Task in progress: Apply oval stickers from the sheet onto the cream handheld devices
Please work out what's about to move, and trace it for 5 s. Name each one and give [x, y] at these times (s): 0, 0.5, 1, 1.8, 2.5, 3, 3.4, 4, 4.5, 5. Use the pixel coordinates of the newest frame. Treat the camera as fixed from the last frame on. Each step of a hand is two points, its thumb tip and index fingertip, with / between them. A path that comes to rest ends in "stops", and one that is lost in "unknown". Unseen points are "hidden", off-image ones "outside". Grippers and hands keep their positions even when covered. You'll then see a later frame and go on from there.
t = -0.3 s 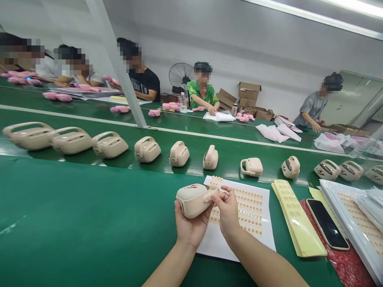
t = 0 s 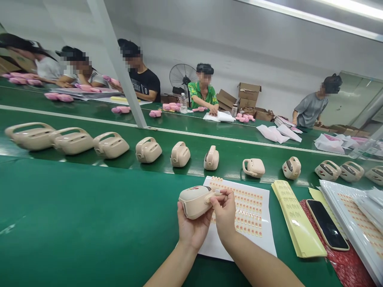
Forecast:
cream handheld device: [198, 202] [201, 203] [229, 214] [232, 217] [231, 218] [233, 218] [232, 218] [243, 192] [240, 163] [253, 165]
cream handheld device: [211, 159] [211, 159] [211, 159] [211, 159] [211, 159] [211, 159] [211, 159] [211, 159] [211, 159] [221, 162]
left hand: [184, 200]/[196, 187] [188, 200]/[200, 187] [230, 233]/[219, 195] [231, 239]/[220, 200] [230, 241]/[221, 200] [229, 243]/[221, 201] [228, 243]/[220, 200] [224, 216]/[222, 201] [225, 218]/[223, 209] [206, 200]/[210, 198]
right hand: [212, 197]/[220, 193] [221, 190]/[232, 174] [234, 206]/[230, 186] [235, 207]/[228, 184] [231, 213]/[229, 186] [231, 211]/[227, 187] [234, 210]/[234, 179] [243, 179]/[244, 170] [236, 155]/[246, 146] [224, 163]/[229, 148]

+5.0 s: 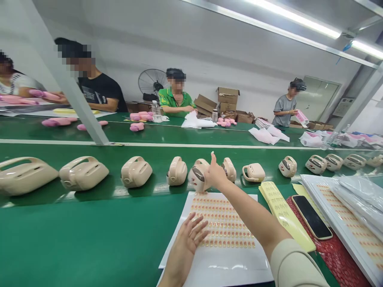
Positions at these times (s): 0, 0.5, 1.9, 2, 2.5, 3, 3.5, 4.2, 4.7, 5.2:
cream handheld device: [200, 175] [206, 238] [214, 237] [214, 235] [214, 234] [218, 237] [215, 237] [168, 222] [171, 223] [172, 225]
left hand: [191, 218]/[196, 213] [175, 229]/[191, 212] [200, 221]/[202, 212] [199, 221]/[201, 212] [201, 220]/[200, 211] [207, 222]/[202, 212] [205, 223]/[200, 212] [140, 230]/[162, 207] [150, 225]/[167, 205] [156, 226]/[170, 207]
right hand: [208, 172]/[212, 155] [263, 213]/[265, 204] [286, 217]/[289, 221] [285, 215]/[288, 220] [277, 211]/[279, 216] [219, 229]/[225, 231] [220, 231]/[225, 234] [204, 193]/[199, 182] [196, 206]/[203, 195] [192, 212]/[198, 205]

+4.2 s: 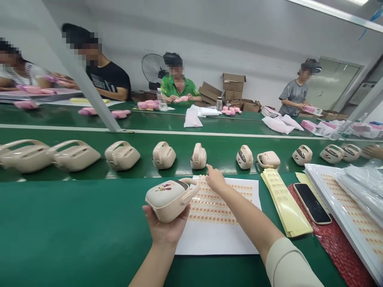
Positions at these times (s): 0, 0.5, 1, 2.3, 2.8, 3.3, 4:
cream handheld device: [170, 199] [175, 200] [176, 202] [179, 203] [178, 202] [182, 201] [216, 217]
left hand: [147, 206]/[167, 187] [156, 202]/[172, 187] [161, 204]/[174, 188] [164, 205]/[177, 186] [165, 204]/[176, 186] [167, 204]/[179, 187] [222, 237]/[210, 199]
right hand: [207, 178]/[203, 168] [198, 188]/[205, 179] [194, 194]/[200, 187] [199, 193]/[204, 192] [194, 195]/[205, 175] [199, 189]/[209, 172] [219, 208]/[214, 184]

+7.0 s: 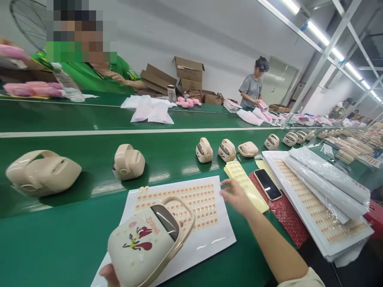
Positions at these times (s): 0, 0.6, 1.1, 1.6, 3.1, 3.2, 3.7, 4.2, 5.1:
cream handheld device: [147, 242] [159, 230] [167, 230] [175, 230] [92, 227] [95, 227] [91, 230] [97, 230] [108, 227]
left hand: [101, 259]/[145, 213] [129, 224]/[149, 207] unknown
right hand: [219, 192]/[222, 185] [247, 181]/[250, 186] [191, 210]/[197, 208] [179, 221]/[187, 220] [172, 186]/[173, 177] [169, 186]/[168, 175] [151, 184]/[152, 174] [124, 207]/[143, 195] [139, 198]/[164, 171]

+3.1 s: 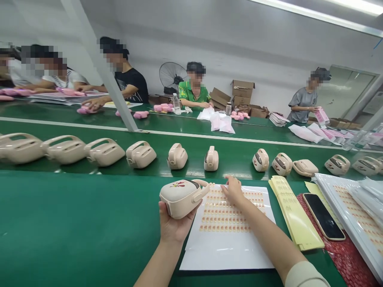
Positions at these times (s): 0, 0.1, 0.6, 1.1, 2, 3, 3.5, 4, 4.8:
cream handheld device: [181, 198] [182, 198] [181, 199] [185, 200] [188, 201] [224, 224] [224, 223] [227, 228] [230, 237]
left hand: [161, 201]/[175, 182] [162, 201]/[176, 183] [163, 201]/[177, 183] [171, 201]/[185, 184] [174, 203]/[185, 186] [226, 247]/[221, 200] [226, 244]/[220, 200] [228, 247]/[224, 208] [232, 262]/[223, 214]
right hand: [222, 185]/[223, 177] [220, 185]/[220, 175] [212, 179]/[213, 171] [200, 191]/[209, 186] [206, 187]/[222, 171] [228, 215]/[224, 185] [232, 216]/[229, 183] [225, 230]/[225, 185] [237, 230]/[229, 186]

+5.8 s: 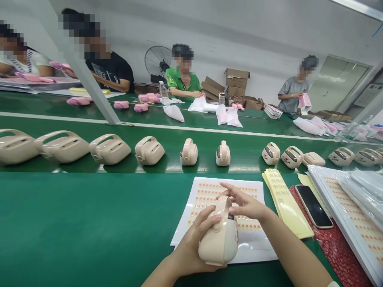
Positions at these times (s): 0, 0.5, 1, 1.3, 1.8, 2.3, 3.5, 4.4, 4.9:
cream handheld device: [218, 236] [247, 152] [242, 152] [253, 155] stops
cream handheld device: [223, 154] [223, 154] [223, 154] [227, 151] [210, 218] [213, 213] [212, 214] [198, 231] hidden
left hand: [218, 269]/[218, 218] [220, 226]/[223, 212] [219, 224]/[222, 215] [218, 219]/[220, 211] unknown
right hand: [225, 215]/[217, 188] [246, 149]/[251, 137] [244, 145]/[251, 137] [227, 151]/[235, 140] [218, 201]/[227, 180] [281, 198]/[283, 201] [217, 210]/[219, 212] [191, 260]/[190, 212] [256, 194]/[262, 179]

